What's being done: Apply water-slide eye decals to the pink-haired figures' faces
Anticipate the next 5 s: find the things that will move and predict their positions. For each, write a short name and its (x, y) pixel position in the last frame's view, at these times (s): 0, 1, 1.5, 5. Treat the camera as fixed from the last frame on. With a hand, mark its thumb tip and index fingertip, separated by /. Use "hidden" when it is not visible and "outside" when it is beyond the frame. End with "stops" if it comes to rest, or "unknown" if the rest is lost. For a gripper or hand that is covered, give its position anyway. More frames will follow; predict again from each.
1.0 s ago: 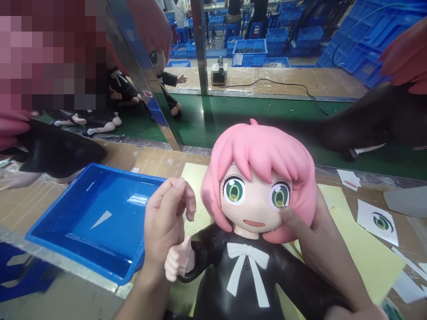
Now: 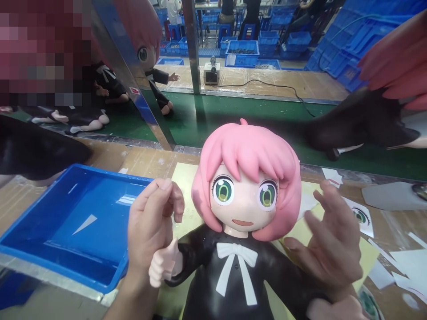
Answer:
folded yellow paper sheet: (337, 253) (337, 253) (337, 253) (265, 222)
left hand: (174, 177)/(177, 202) (174, 178)/(177, 200) (171, 178)/(175, 201) (182, 178)/(200, 200)
right hand: (280, 232)/(308, 214) (271, 230)/(274, 205) (278, 228)/(283, 206) (295, 210)/(291, 191)

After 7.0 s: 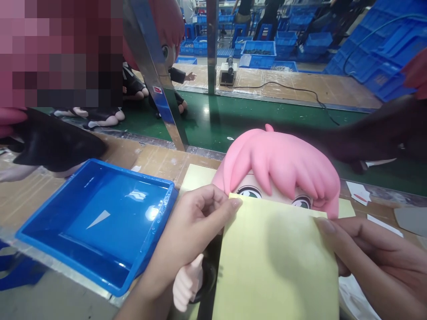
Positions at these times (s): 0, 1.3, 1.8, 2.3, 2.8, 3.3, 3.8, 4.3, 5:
folded yellow paper sheet: (277, 262) hidden hidden (242, 296) (241, 297) (243, 297) (245, 299) (285, 278) (280, 270)
green eye decal: (302, 204) (305, 211) (302, 212) (302, 213) (302, 212) (302, 212) (302, 212) (303, 207) (303, 207)

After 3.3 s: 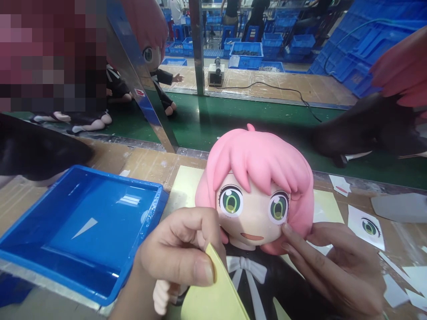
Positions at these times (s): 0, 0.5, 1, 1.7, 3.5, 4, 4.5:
folded yellow paper sheet: (215, 293) (215, 294) (262, 271) (257, 264) (224, 290) stops
left hand: (211, 269)/(201, 268) (211, 271)/(199, 272) (220, 204)/(210, 222) (227, 202)/(210, 226) (230, 291)/(206, 286) unknown
right hand: (295, 236)/(290, 223) (295, 235)/(291, 223) (324, 246)/(314, 247) unknown

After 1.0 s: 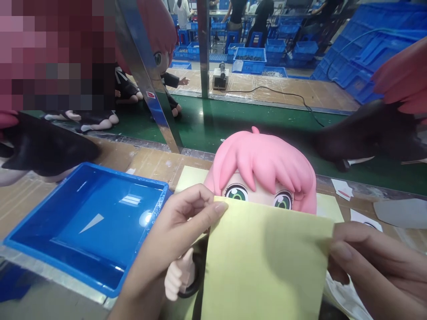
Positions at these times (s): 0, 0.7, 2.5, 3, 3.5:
folded yellow paper sheet: (267, 265) (262, 258) (234, 276) stops
left hand: (227, 200)/(217, 217) (234, 199)/(217, 222) (241, 274)/(215, 274) unknown

